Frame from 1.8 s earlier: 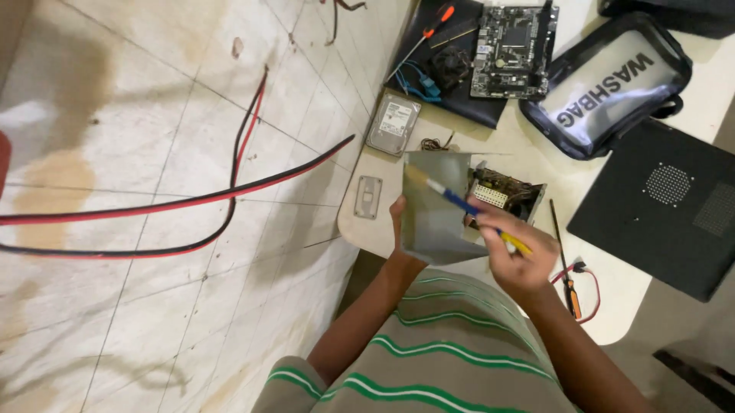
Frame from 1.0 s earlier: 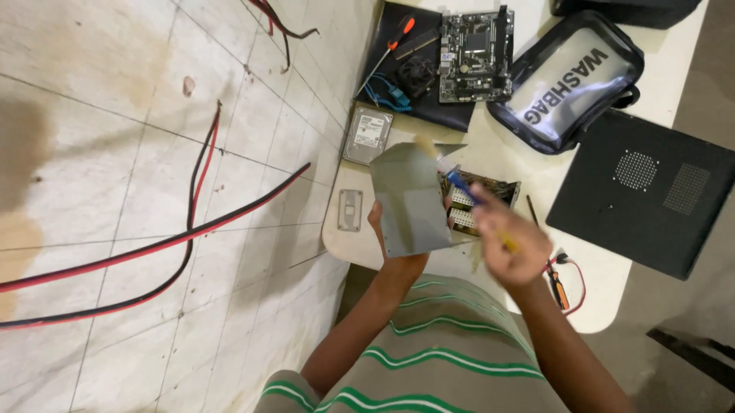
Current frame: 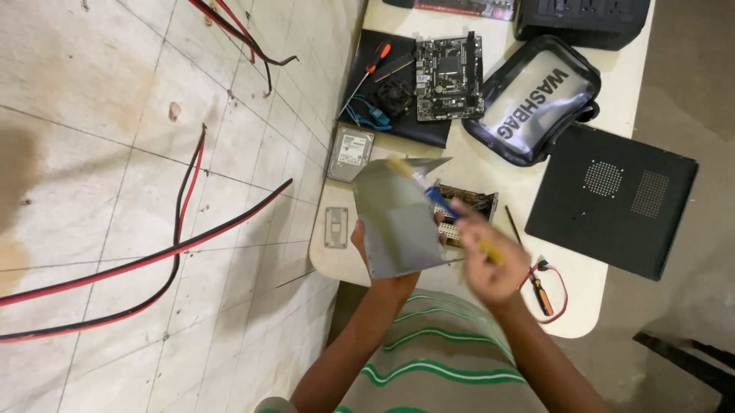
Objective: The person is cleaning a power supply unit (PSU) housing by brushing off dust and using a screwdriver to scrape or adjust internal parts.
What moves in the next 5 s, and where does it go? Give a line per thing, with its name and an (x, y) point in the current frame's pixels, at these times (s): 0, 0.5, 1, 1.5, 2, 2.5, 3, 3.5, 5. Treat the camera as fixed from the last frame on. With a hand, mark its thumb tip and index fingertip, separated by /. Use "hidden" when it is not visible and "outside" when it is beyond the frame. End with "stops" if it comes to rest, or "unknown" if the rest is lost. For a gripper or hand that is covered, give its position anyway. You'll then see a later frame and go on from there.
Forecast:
gray metal PSU cover: (397, 220) (402, 221) (415, 227) (404, 218) (394, 216) (407, 220) (425, 217) (443, 229) (423, 225)
blue and yellow paintbrush: (444, 206) (450, 208) (443, 196) (444, 194) (458, 220) (453, 202) (457, 245) (509, 234) (454, 254)
left hand: (355, 221)/(401, 193) (384, 219)/(398, 192) (395, 213)/(410, 194) (366, 213)/(414, 192) (353, 208)/(402, 184) (373, 210)/(418, 194) (413, 245)/(425, 191) (400, 252)/(426, 201) (390, 208)/(446, 198)
right hand: (462, 233)/(457, 230) (484, 219)/(475, 213) (461, 197)/(454, 189) (460, 204)/(455, 196) (473, 226)/(465, 221) (469, 208)/(465, 203) (477, 235)/(469, 231) (536, 216)/(524, 226) (477, 274)/(476, 267)

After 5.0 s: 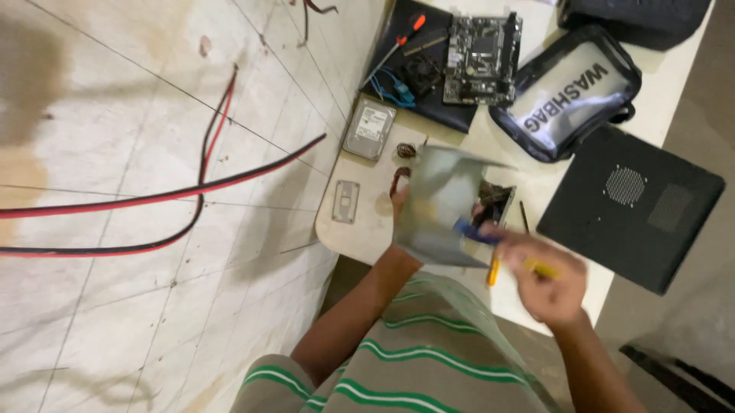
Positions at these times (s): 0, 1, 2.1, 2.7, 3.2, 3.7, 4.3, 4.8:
gray metal PSU cover: (443, 206) (372, 215) (358, 199) (435, 217) (554, 218) (508, 210) (491, 207) (492, 205)
blue and yellow paintbrush: (482, 236) (418, 264) (427, 258) stops
left hand: (411, 184)/(471, 181) (330, 205)/(407, 186) (354, 184)/(393, 183) (448, 208)/(423, 173) (450, 175)/(444, 158) (445, 194)/(445, 189) (443, 199)/(441, 199) (445, 219)/(445, 216)
right hand: (497, 261)/(496, 254) (426, 282)/(420, 271) (443, 265)/(462, 258) (487, 237)/(458, 227) (588, 229)/(590, 231) (540, 203)/(544, 200) (522, 201)/(530, 197) (521, 198)/(528, 194)

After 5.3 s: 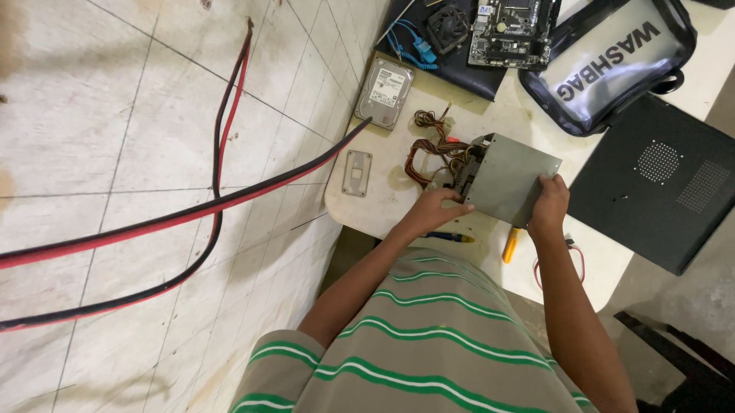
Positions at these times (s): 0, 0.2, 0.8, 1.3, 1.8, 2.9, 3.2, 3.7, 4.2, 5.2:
left hand: (475, 206)/(464, 201) (475, 206)/(465, 202) (466, 197)/(460, 194) (461, 196)/(456, 195) (462, 193)/(456, 186) (485, 209)/(457, 189) (480, 206)/(452, 192) (484, 207)/(455, 191) (458, 198)/(456, 191) (471, 198)/(467, 191)
right hand: (543, 179)/(541, 178) (544, 178)/(544, 174) (534, 178)/(534, 177) (525, 179)/(550, 166) (498, 199)/(541, 180) (511, 220)/(525, 211) (508, 220)/(520, 214) (508, 222)/(529, 210) (513, 222)/(546, 206) (474, 211)/(532, 175)

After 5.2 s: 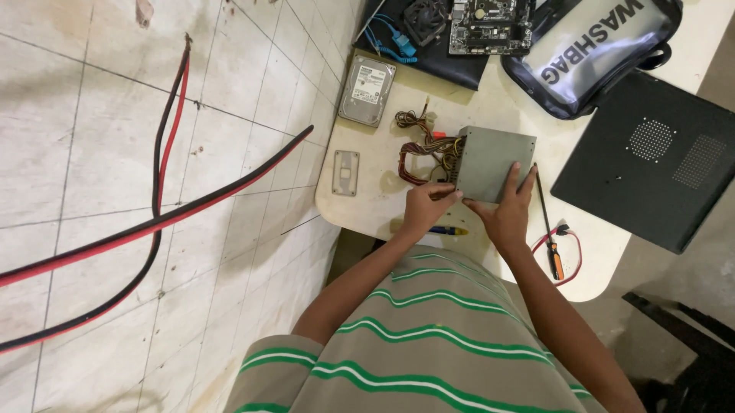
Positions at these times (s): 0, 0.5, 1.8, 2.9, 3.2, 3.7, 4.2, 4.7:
small screw: hidden hidden hidden hidden hidden hidden (485, 222) (537, 159)
left hand: (458, 190)/(454, 183) (454, 190)/(451, 188) (482, 173)/(453, 151) stops
right hand: (462, 203)/(518, 162) (459, 205)/(516, 165) (492, 160)/(542, 140) (491, 164)/(544, 143) (466, 221)/(472, 219) (466, 222)/(464, 220) (488, 231)/(485, 221) (540, 165)/(544, 157)

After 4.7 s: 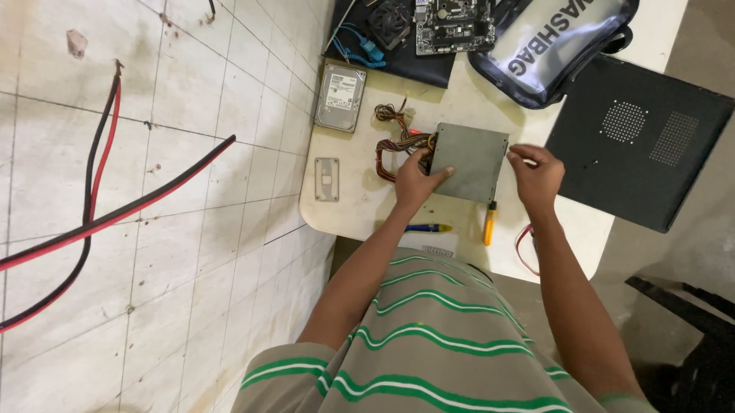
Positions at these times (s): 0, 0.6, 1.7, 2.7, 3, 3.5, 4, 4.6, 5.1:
small screw: (508, 149) (502, 140) stops
left hand: (452, 168)/(425, 151) (451, 169)/(425, 151) (452, 167)/(425, 150) (456, 170)/(446, 142) (502, 167)/(501, 127) (504, 158)/(499, 123) stops
right hand: (511, 154)/(514, 147) (503, 144)/(508, 137) (500, 147)/(519, 147) (501, 140)/(503, 137) (511, 139)/(510, 135) stops

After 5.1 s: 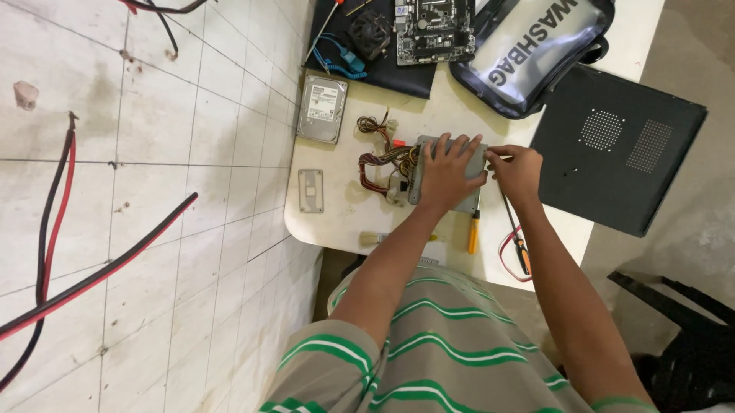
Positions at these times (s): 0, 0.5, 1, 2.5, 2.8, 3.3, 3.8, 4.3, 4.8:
yellow-handled screwdriver: (473, 229) (473, 229) (473, 229) (473, 229) (473, 229) (473, 229) (473, 229) (529, 182) (516, 163)
right hand: (488, 151)/(490, 148) (489, 154)/(488, 150) (491, 149)/(492, 143) (485, 153)/(489, 147) (482, 151)/(488, 148) (481, 154)/(492, 146) (466, 232)/(484, 223) (527, 198)/(532, 170) (519, 175)/(512, 161)

